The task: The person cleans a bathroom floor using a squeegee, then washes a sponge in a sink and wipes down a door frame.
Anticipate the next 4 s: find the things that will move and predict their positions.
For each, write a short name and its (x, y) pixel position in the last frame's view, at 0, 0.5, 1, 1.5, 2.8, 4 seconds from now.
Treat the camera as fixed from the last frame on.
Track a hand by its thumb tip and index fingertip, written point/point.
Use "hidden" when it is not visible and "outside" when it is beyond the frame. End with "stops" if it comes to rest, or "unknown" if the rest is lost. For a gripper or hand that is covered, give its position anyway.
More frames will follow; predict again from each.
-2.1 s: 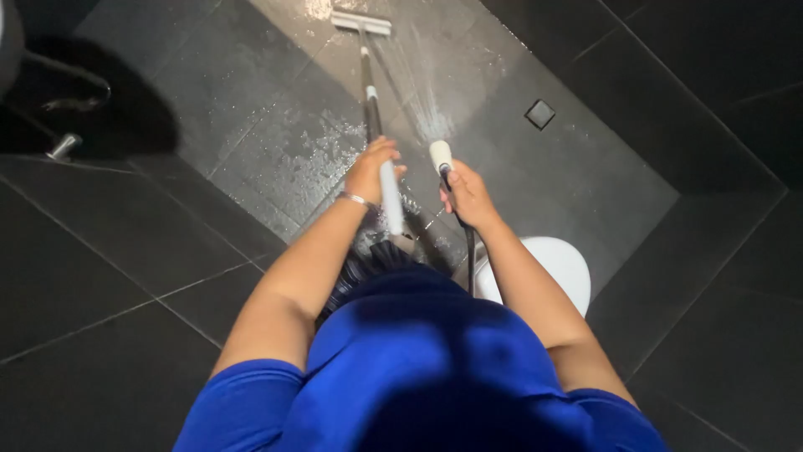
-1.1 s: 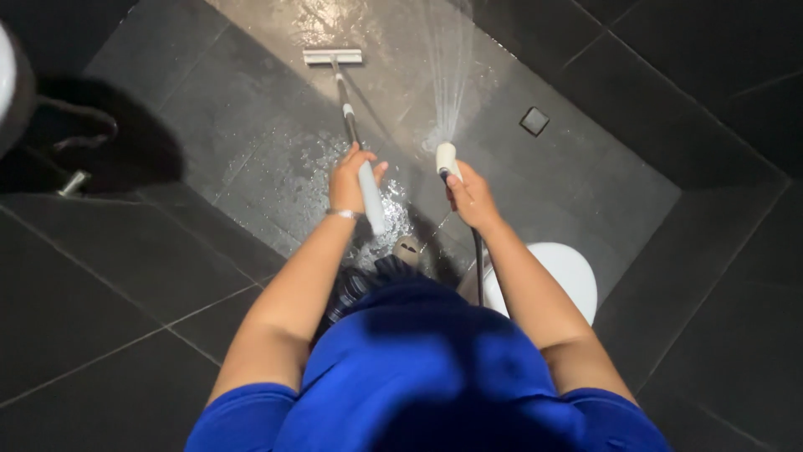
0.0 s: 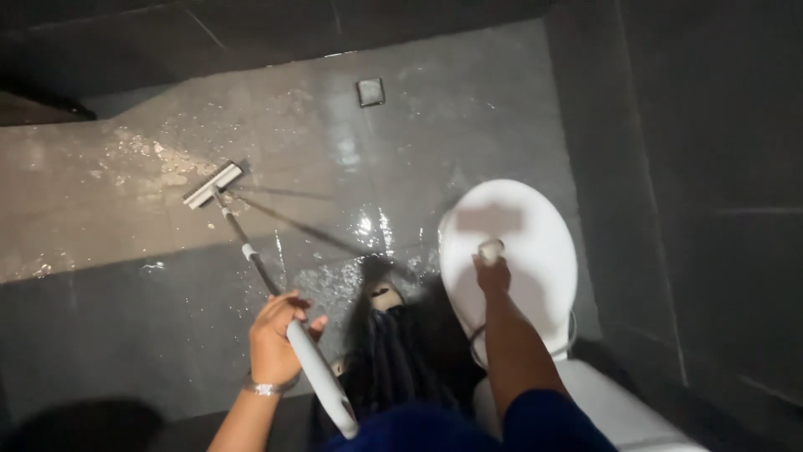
long-handled floor squeegee: (266, 279) (268, 252) (264, 257) (267, 251) (288, 241) (112, 353)
left hand: (323, 321)/(299, 322) (324, 315)/(298, 311) (319, 319)/(293, 314) (316, 306)/(293, 299) (344, 275)/(330, 268) (206, 304)/(202, 298)
right hand: (461, 241)/(480, 238) (484, 243)/(514, 247) (479, 251)/(501, 236) (452, 268)/(473, 244) (448, 271)/(469, 264) (205, 421)/(197, 420)

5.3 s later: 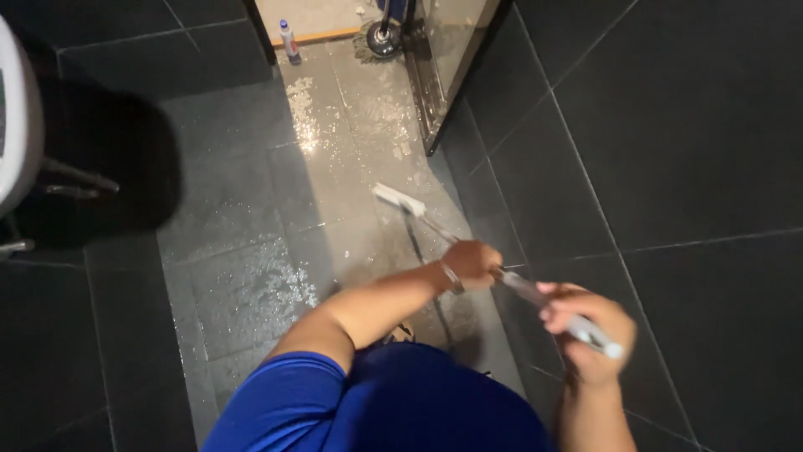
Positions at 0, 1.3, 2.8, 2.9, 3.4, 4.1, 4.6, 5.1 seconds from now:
long-handled floor squeegee: (449, 237) (457, 233) (372, 243) (369, 242) (286, 182) (192, 166) (151, 186) (137, 170)
left hand: (492, 278)/(489, 274) (490, 248)/(479, 247) (431, 255)/(419, 256) (425, 258)/(419, 256) (335, 208)/(332, 206) (259, 185)/(261, 180) (269, 197)/(255, 196) (205, 189)/(205, 176)
right hand: (569, 348)/(555, 315) (529, 312)/(521, 286) (456, 287)/(450, 283) (454, 299)/(446, 290) (340, 235)/(337, 235) (226, 208)/(225, 211) (169, 185)/(164, 181) (170, 224)/(154, 219)

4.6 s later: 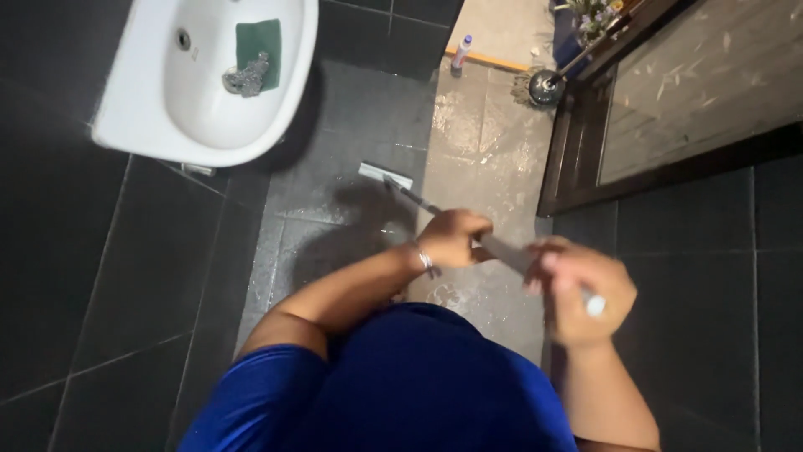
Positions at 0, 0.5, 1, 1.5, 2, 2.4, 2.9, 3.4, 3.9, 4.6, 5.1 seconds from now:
long-handled floor squeegee: (435, 212) (380, 167) (418, 219) (456, 179) (559, 231) (563, 227) (601, 241) (634, 267) (576, 207) (642, 262) (680, 283)
left hand: (496, 248)/(479, 239) (403, 195)/(409, 184) (471, 248)/(455, 247) (469, 234)/(479, 211) (584, 266)/(579, 264) (571, 275)/(572, 269) (615, 282)/(608, 281) (638, 320)/(642, 311) (560, 248)/(560, 238) (636, 309)/(615, 300) (653, 340)/(665, 328)
right hand: (551, 271)/(536, 259) (412, 241)/(402, 231) (490, 283)/(483, 274) (498, 258)/(491, 256) (664, 307)/(640, 308) (625, 310)/(620, 305) (676, 333)/(677, 346) (722, 377)/(726, 379) (573, 282)/(575, 286) (670, 360)/(688, 373) outside/(794, 387)

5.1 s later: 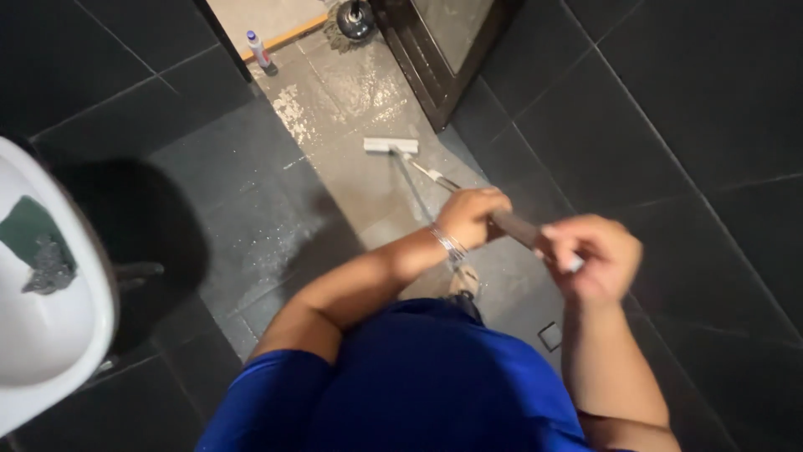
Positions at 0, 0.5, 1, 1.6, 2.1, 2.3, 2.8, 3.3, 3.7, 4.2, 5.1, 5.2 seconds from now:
long-handled floor squeegee: (452, 187) (395, 145) (436, 185) (400, 201) (320, 179) (319, 190) (303, 186) (246, 194) (227, 250) (182, 239) (152, 260) (161, 262)
left hand: (501, 231)/(501, 214) (431, 188)/(430, 165) (510, 201)/(499, 196) (467, 195)/(449, 199) (363, 170)/(357, 167) (364, 177)/(355, 175) (362, 189)/(353, 185) (310, 201)/(306, 187) (341, 209)/(329, 214) (267, 209)/(256, 220) (243, 230)/(230, 226) (247, 218)/(239, 225)
right hand: (584, 290)/(552, 236) (431, 215)/(433, 209) (555, 239)/(554, 224) (504, 212)/(498, 211) (367, 215)/(365, 211) (358, 208)/(357, 205) (347, 195)/(343, 194) (304, 207)/(301, 207) (312, 310)/(277, 253) (234, 254)/(232, 253) (191, 282)/(193, 283) (190, 273)/(192, 277)

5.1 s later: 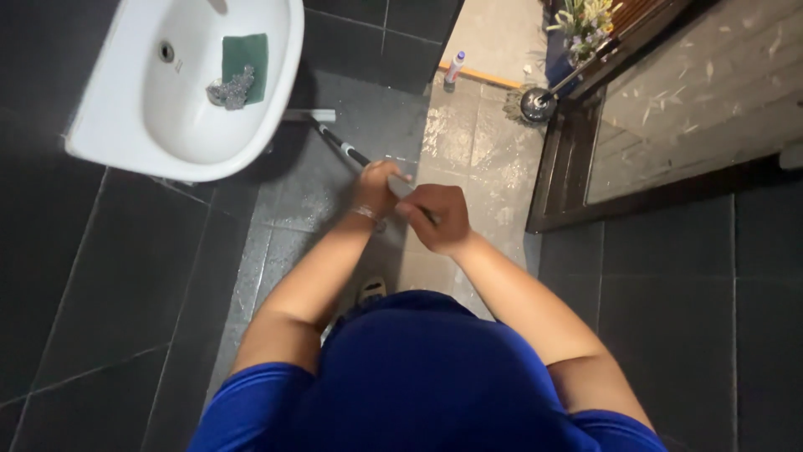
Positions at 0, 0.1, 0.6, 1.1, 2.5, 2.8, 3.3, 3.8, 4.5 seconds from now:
long-handled floor squeegee: (360, 159) (367, 167) (380, 203) (345, 183) (373, 203) (485, 259) (535, 314) (648, 416) (544, 274)
left hand: (409, 189)/(402, 179) (421, 185)/(409, 183) (444, 212)/(429, 211) (412, 210)/(401, 195) (465, 298)/(457, 274) (483, 290)/(495, 231) (527, 309)/(525, 303) (607, 394)/(609, 392) (519, 263)/(530, 258)
right hand: (404, 206)/(404, 208) (421, 204)/(417, 206) (454, 272)/(439, 244) (398, 222)/(399, 169) (403, 236)/(390, 226) (506, 295)/(513, 244) outside/(742, 361) outside (590, 342)/(599, 316)

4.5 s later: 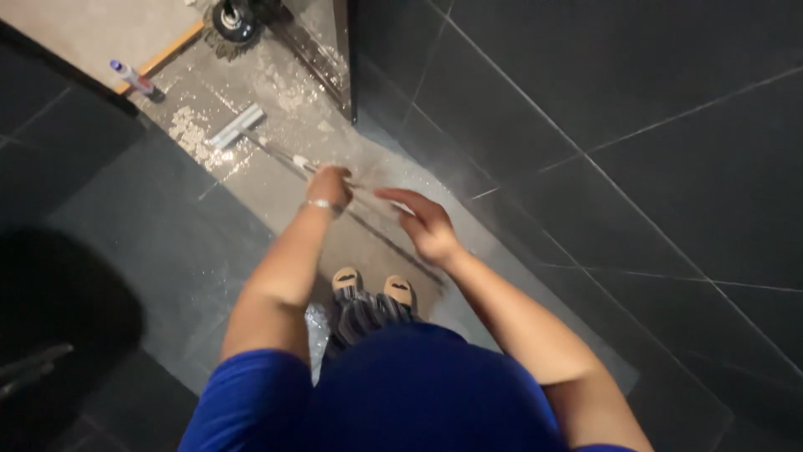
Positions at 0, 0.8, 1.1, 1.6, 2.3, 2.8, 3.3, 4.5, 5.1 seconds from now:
long-handled floor squeegee: (351, 187) (337, 158) (407, 190) (372, 184) (486, 252) (437, 191) (551, 257) (588, 265) (544, 239)
left hand: (350, 185)/(353, 171) (352, 175)/(352, 168) (413, 196)/(412, 189) (398, 203)/(404, 196) (481, 246)/(484, 245) (429, 199)/(431, 193) (539, 258)/(533, 255) (564, 270)/(559, 264) (524, 248)/(519, 242)
right hand: (402, 216)/(383, 192) (395, 212)/(354, 187) (487, 204)/(454, 193) (443, 264)/(395, 255) (554, 301)/(531, 280) (499, 239)/(480, 200) (663, 302)/(679, 273) (751, 329)/(720, 311) (691, 287)/(680, 258)

